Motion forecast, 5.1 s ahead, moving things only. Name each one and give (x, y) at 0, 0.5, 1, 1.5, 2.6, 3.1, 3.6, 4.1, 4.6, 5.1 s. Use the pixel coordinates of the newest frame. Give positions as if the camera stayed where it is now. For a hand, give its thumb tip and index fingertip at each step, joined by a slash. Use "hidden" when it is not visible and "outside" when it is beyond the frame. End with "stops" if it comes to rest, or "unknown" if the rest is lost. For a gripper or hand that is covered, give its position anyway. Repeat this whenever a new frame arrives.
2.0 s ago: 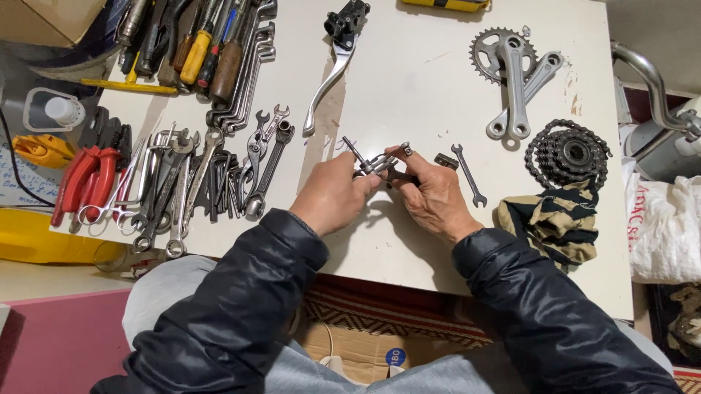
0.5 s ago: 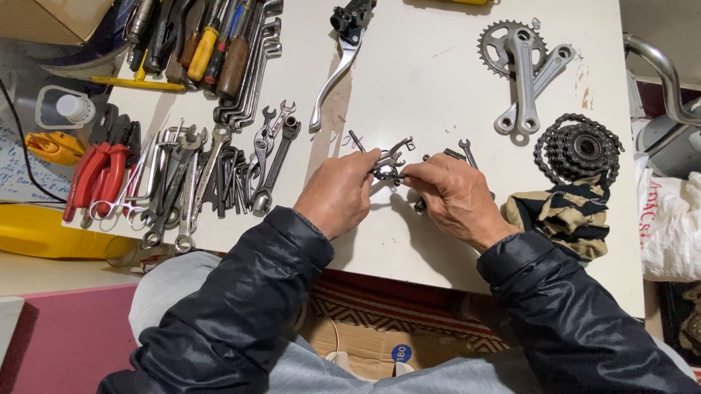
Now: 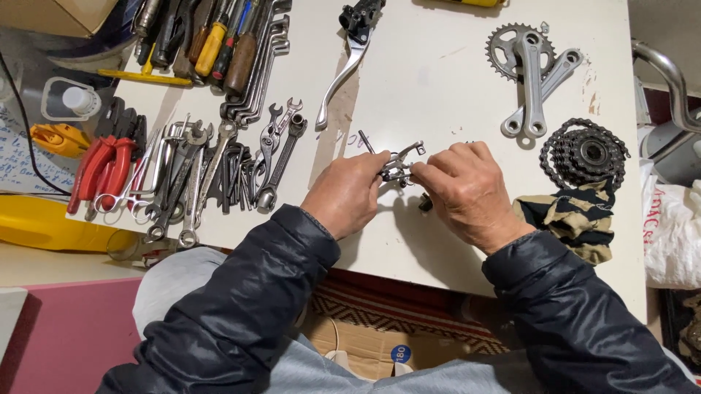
left hand: (376, 178)/(387, 159) (374, 177)/(386, 158) (376, 181)/(386, 161) (376, 182)/(389, 163) (377, 184)/(390, 166) (379, 186)/(390, 167) (380, 179)/(382, 151) (390, 179)/(388, 159) stops
right hand: (413, 172)/(416, 170) (411, 171)/(420, 170) (401, 186)/(406, 183) (422, 172)/(424, 170) (408, 176)/(425, 150) (403, 185)/(422, 161) (409, 181)/(429, 181) (393, 177)/(414, 178) (400, 177)/(428, 181) (405, 177)/(414, 164)

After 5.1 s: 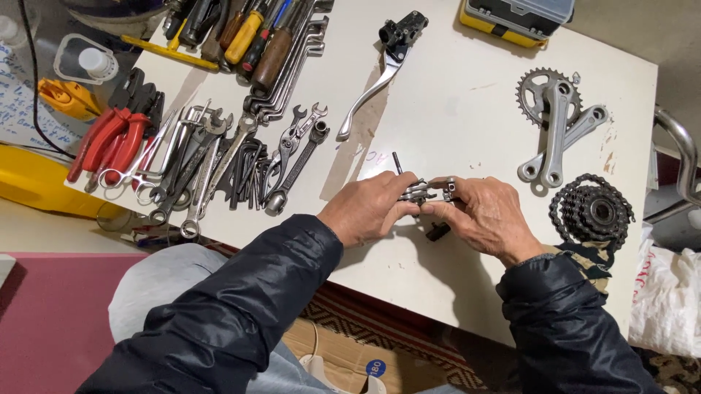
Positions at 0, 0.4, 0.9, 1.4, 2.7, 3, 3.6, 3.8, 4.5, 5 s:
silver bicycle brake caliper: (419, 192) (424, 189) (423, 177) (454, 165) (495, 193) (501, 181) (495, 183) (487, 187) (468, 198) (476, 214)
dark open-end wrench: hidden hidden (460, 212) (469, 271) (501, 294) stops
grey double open-end wrench: hidden hidden hidden (410, 204) (410, 224) hidden hidden hidden hidden hidden
left hand: (416, 207)/(414, 178) (419, 208)/(418, 175) (426, 190)/(426, 165) (434, 153)/(440, 154) (440, 180)/(443, 189) (418, 222)/(408, 216) (402, 208)/(404, 199) (399, 206)/(405, 196) (451, 185)/(457, 181) (464, 211)/(469, 192)
right hand: (428, 204)/(436, 190) (433, 204)/(439, 188) (461, 204)/(472, 207) (463, 266)/(472, 264) (491, 255)/(565, 182) (505, 245)/(566, 178) (499, 247)/(558, 181) (497, 249)/(552, 186) (471, 277)/(533, 189) (460, 265)/(508, 203)

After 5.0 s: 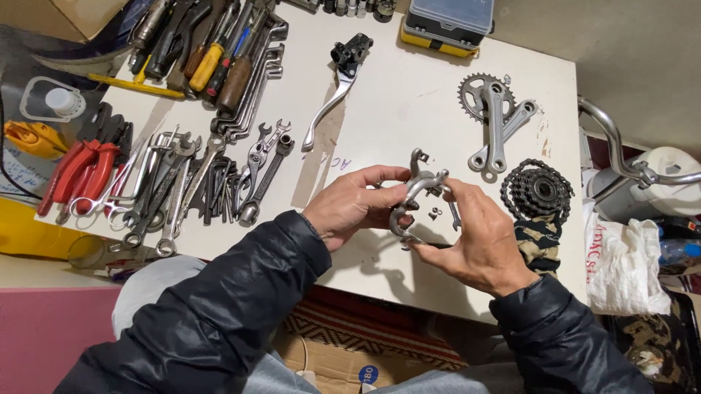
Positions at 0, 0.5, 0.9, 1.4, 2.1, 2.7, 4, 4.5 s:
silver bicycle brake caliper: (416, 192) (416, 195) (416, 198) (417, 200) (436, 201) (434, 198) (306, 126) (327, 131)
left hand: (404, 188)/(409, 174) (407, 188)/(412, 187) (407, 196)/(412, 198) (406, 196)/(412, 201) (431, 224)/(431, 199) (433, 216)/(430, 198) (301, 132)/(314, 129) (318, 145)/(332, 139)
right hand: (412, 240)/(441, 178) (406, 244)/(432, 176) (412, 247)/(431, 182) (415, 251)/(436, 194) (408, 252)/(426, 184) (412, 243)/(430, 204) (400, 213)/(400, 210) (379, 219)/(379, 213)

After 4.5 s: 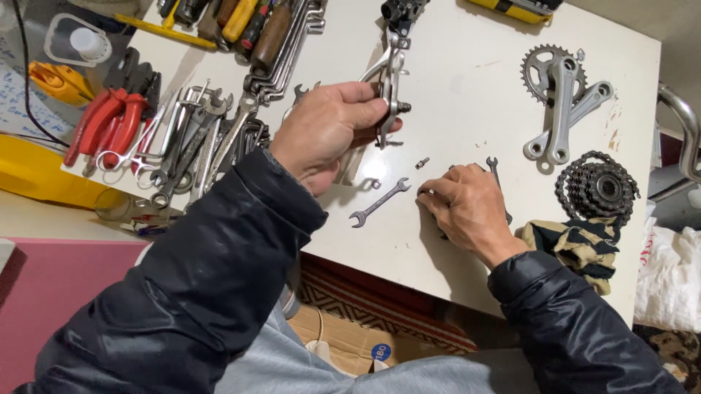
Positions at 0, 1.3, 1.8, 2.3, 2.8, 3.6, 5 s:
silver bicycle brake caliper: (390, 90) (454, 120) (443, 161) (435, 189) (398, 108) (407, 115) (410, 122)
small silver nut: (376, 184) (376, 184) (376, 184) (376, 184) (376, 184) hidden (473, 113)
left hand: (379, 106)/(393, 100) (436, 117)/(449, 116) (445, 112)/(424, 106) (443, 172)/(439, 194) (395, 88)/(399, 105) (411, 105)/(408, 100) (420, 117)/(410, 108)
right hand: (425, 196)/(426, 190) (441, 172)/(468, 111) (477, 191)/(462, 159) (474, 189)/(460, 168) (420, 183)/(421, 175) (376, 182)/(378, 176) (474, 117)/(462, 112)

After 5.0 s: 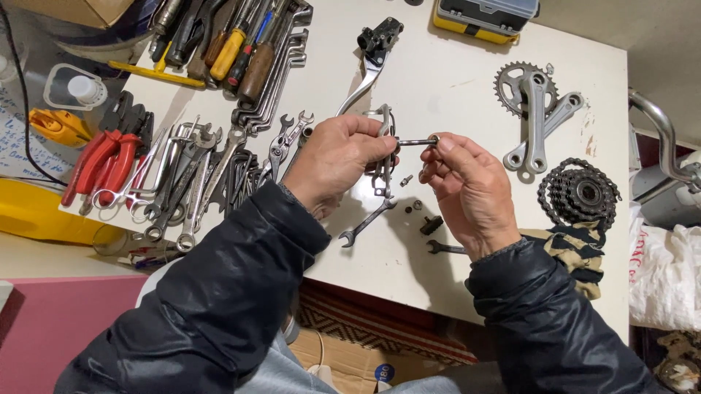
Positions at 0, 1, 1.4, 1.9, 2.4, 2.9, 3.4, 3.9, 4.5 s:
silver bicycle brake caliper: (387, 148) (397, 154) (386, 154) (386, 159) (389, 158) (392, 162) (397, 167) (396, 169) (402, 170)
small silver nut: (434, 140) (413, 150) hidden hidden hidden hidden hidden hidden hidden
round silver washer: (417, 205) (417, 205) (417, 205) (417, 205) (437, 186) (458, 165) (461, 168) (449, 166) (438, 165)
left hand: (394, 143)/(387, 134) (402, 149)/(394, 137) (402, 150)/(389, 138) (404, 156)/(390, 143) (404, 155)/(389, 143) (407, 159)/(394, 146) (412, 163)/(398, 149) stops
right hand: (445, 140)/(435, 135) (419, 154)/(417, 145) (419, 177)/(418, 167) (420, 210)/(420, 200) (427, 206)/(427, 203) (459, 174)/(464, 152) (471, 167)/(472, 154) (455, 163)/(456, 157) (439, 175)/(444, 156)

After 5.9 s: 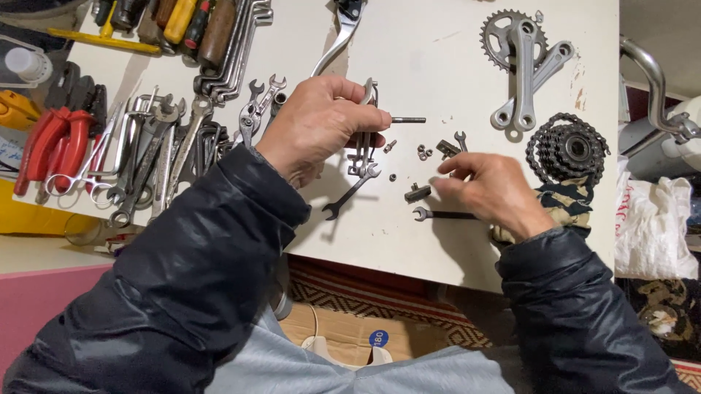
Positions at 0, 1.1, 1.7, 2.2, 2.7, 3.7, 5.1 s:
silver bicycle brake caliper: (367, 124) (379, 124) (379, 124) (381, 124) (381, 124) (414, 155) (417, 163)
small dark nut: (392, 177) (392, 177) (390, 180) (404, 167) (442, 155) (493, 162) (490, 166)
left hand: (383, 124)/(374, 105) (396, 117)/(387, 104) (396, 118)/(391, 106) (396, 119)/(389, 103) (399, 120)/(389, 102) (431, 151)/(422, 135) (435, 161)/(426, 140)
right hand: (440, 187)/(442, 175) (436, 171)/(434, 157) (396, 182)/(397, 177) (413, 175)/(405, 162) (450, 155)/(440, 153) (486, 177)/(486, 156) (485, 160)/(467, 182)

